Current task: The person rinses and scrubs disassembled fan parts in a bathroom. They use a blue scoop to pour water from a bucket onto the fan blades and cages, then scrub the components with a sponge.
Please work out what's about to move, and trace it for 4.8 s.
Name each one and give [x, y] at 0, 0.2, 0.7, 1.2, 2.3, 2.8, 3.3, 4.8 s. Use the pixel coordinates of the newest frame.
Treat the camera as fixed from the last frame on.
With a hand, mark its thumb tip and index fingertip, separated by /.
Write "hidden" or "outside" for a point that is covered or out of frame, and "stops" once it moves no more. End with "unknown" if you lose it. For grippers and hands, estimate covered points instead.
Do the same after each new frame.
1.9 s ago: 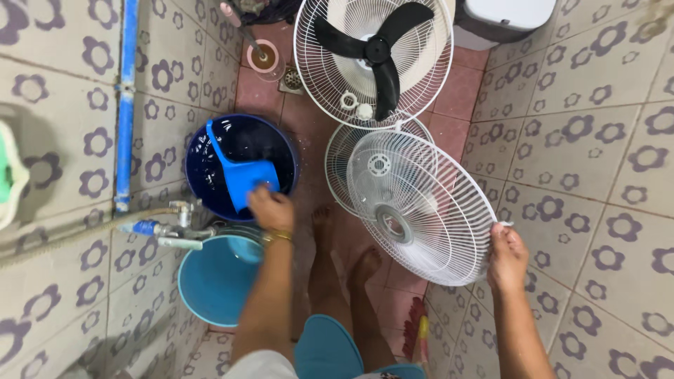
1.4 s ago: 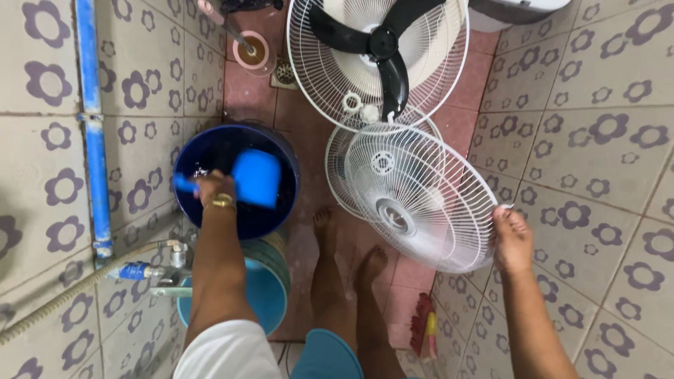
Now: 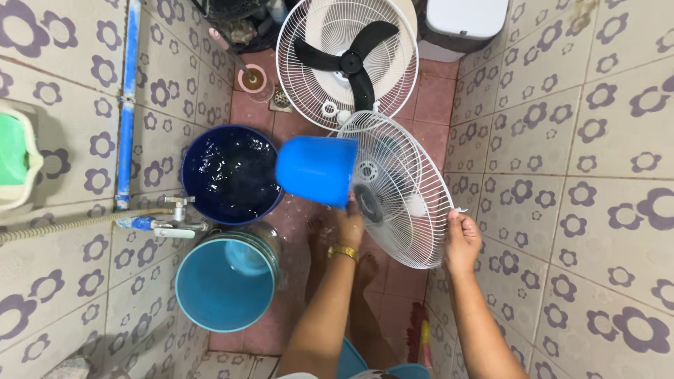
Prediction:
white front fan cage with grey logo hub: [394, 189] [400, 183] [415, 192] [422, 198] [434, 207] [436, 212] [387, 156] [348, 43]
blue plastic water scoop: [317, 171] [360, 193] [242, 167] stops
left hand: [354, 199]/[354, 198] [363, 202]/[360, 201] [321, 180]/[315, 177] [383, 209]/[374, 190] [390, 215]/[379, 199] [321, 210]/[323, 214] [274, 185]/[299, 175] [272, 52]/[273, 68]
right hand: [455, 214]/[449, 221] [460, 219]/[454, 225] [494, 229]/[485, 236] [497, 239]/[488, 244] [506, 249]/[496, 255] [532, 248]/[517, 249] [483, 184]/[468, 178] [387, 85]/[411, 74]

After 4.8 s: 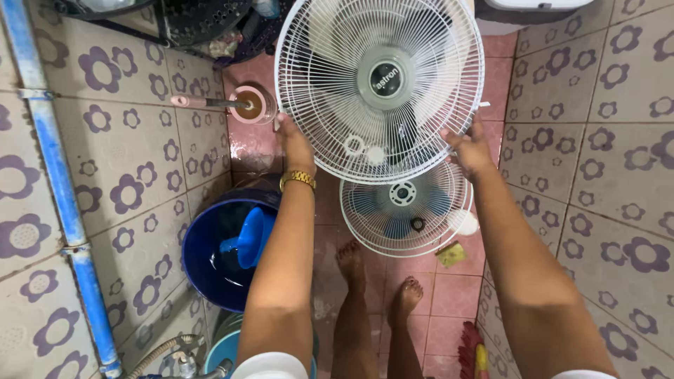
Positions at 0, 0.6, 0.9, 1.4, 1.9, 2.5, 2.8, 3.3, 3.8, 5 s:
white front fan cage with grey logo hub: [381, 80] [382, 76] [408, 153] stops
yellow-green sponge: [451, 254] [451, 254] [451, 254] [451, 254] [451, 254] [451, 254] [451, 254] [451, 254] [464, 251] [423, 215]
white oval scrub brush: [463, 222] [463, 222] [463, 222] [463, 222] [463, 222] [469, 233] [472, 239] [477, 243] [479, 253] [479, 253]
left hand: [277, 114]/[281, 122] [286, 127]/[285, 122] [321, 173]/[325, 176] [389, 261]/[388, 262] [407, 291]/[403, 291] [397, 235]/[386, 228] [404, 224]/[393, 217] [368, 204]/[355, 197] [386, 213]/[382, 206] [422, 221]/[427, 223]
right hand: [443, 132]/[474, 108] [454, 127]/[473, 121] [454, 156]/[443, 156] [442, 283]/[439, 280] [479, 285]/[487, 281] [450, 244]/[467, 224] [468, 236]/[466, 232] [463, 244]/[489, 241] [470, 256]/[476, 263] [432, 234]/[435, 221]

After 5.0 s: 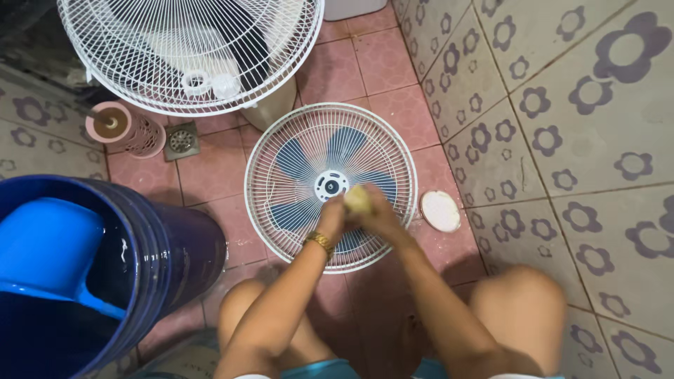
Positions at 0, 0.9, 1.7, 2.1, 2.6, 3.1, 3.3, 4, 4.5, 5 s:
white rear fan cage with open hub: [332, 186] [332, 186] [332, 186] [332, 186] [332, 186] [330, 189] [331, 187] [395, 195] [387, 183] [398, 207]
yellow-green sponge: [357, 199] [364, 194] [351, 203] [363, 191] [403, 172] [390, 179] [385, 175] [341, 214] [435, 108] [420, 108]
small black fan lock nut: hidden [358, 206] [344, 220] [370, 216] [427, 267] [422, 259] stops
left hand: [346, 195]/[356, 198] [349, 196]/[356, 193] [333, 205]/[334, 200] [358, 216]/[355, 206] [420, 264]/[424, 254] [274, 238]/[254, 240] [271, 237]/[260, 234] [319, 242]/[303, 221] [311, 233]/[295, 197] [322, 238]/[320, 192]
right hand: [362, 205]/[365, 191] [369, 191]/[363, 187] [359, 188]/[348, 184] [370, 192]/[362, 185] [421, 151]/[393, 162] [394, 173]/[387, 167] [388, 172]/[388, 167] [354, 224]/[351, 219] [426, 122]/[433, 112] [406, 125]/[407, 123]

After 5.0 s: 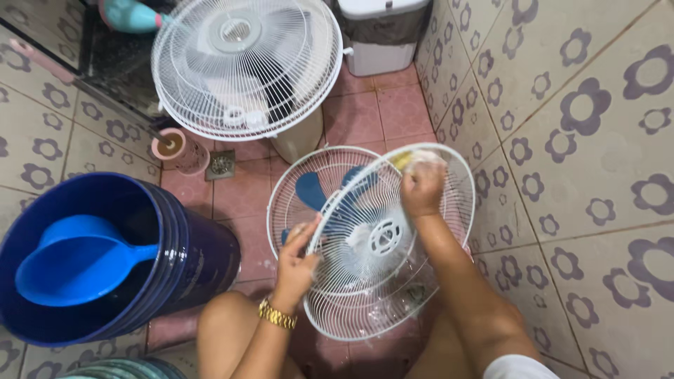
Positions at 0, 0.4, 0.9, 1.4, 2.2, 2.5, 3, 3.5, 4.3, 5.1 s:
white rear fan cage with open hub: [388, 239] [379, 233] [366, 165] [379, 190] [379, 187] [357, 181] [371, 201] [385, 196] [397, 209] [367, 203]
yellow-green sponge: [411, 160] [406, 156] [331, 231] [352, 198] [332, 253] [407, 206] [351, 224] [403, 231] [511, 228] [313, 196]
left hand: [318, 256]/[320, 216] [310, 249]/[312, 210] [303, 221]/[290, 187] [312, 237]/[303, 202] [311, 230]/[303, 197] [288, 227]/[280, 190] [307, 245]/[297, 211] [364, 195]/[348, 173] [276, 202]/[293, 203] [277, 192]/[292, 201]
right hand: [402, 173]/[402, 172] [402, 174]/[407, 165] [344, 234]/[342, 224] [360, 210]/[360, 198] [343, 262]/[333, 257] [413, 209]/[410, 208] [358, 243]/[356, 222] [398, 257]/[404, 225] [510, 216]/[500, 203] [328, 215]/[320, 204]

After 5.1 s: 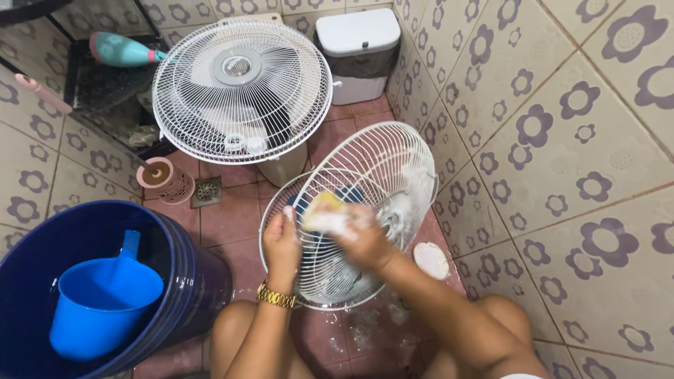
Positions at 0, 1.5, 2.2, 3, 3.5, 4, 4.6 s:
white rear fan cage with open hub: [371, 217] [372, 196] [359, 197] [356, 209] [356, 206] [375, 179] [385, 180]
yellow-green sponge: [324, 212] [391, 195] [402, 221] [390, 189] [419, 160] [379, 250] [407, 230]
left hand: [287, 211]/[300, 220] [290, 206]/[305, 217] [276, 209]/[293, 213] [266, 213]/[284, 223] [267, 217]/[285, 224] [309, 206]/[322, 216] [305, 202]/[318, 212]
right hand: [338, 229]/[331, 219] [388, 219]/[384, 207] [398, 241]/[392, 225] [392, 218]/[390, 205] [420, 193]/[423, 175] [381, 260]/[388, 245] [422, 232]/[415, 223]

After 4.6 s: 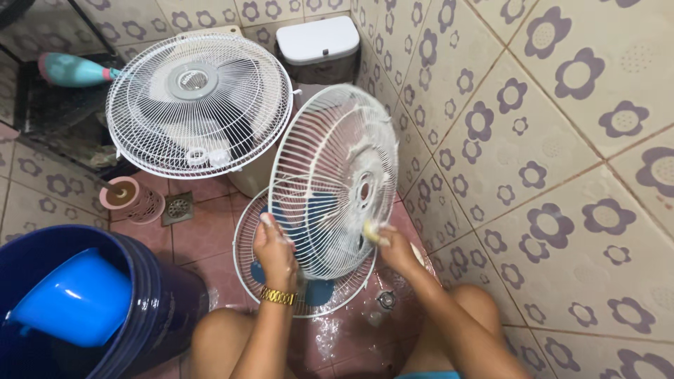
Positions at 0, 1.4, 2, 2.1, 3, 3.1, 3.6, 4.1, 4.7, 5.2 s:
white rear fan cage with open hub: [340, 185] [390, 163] [384, 172] stops
yellow-green sponge: [374, 232] [374, 244] [373, 248] [369, 250] [366, 252] [357, 241] [327, 240] [334, 207] [369, 194] [354, 205]
blue five-blade fan propeller: [303, 244] [303, 244] [303, 244] [309, 247] [301, 237] [300, 238] [303, 243] [294, 231] [288, 233] [296, 233]
left hand: [263, 214]/[278, 223] [436, 178]/[434, 166] [311, 247]/[305, 242] [291, 266]/[282, 260] [307, 287]/[289, 266] [308, 288]/[291, 266] [317, 295]/[302, 273] [315, 290]/[297, 263] [315, 288]/[294, 267] [322, 290]/[300, 266]
right hand: [388, 233]/[381, 224] [390, 257]/[385, 251] [381, 247]/[381, 240] [380, 245]/[377, 241] [369, 254]/[368, 246] [358, 252]/[362, 239] [329, 257]/[326, 250] [340, 229]/[337, 211] [366, 207]/[367, 199] [361, 205]/[354, 204]

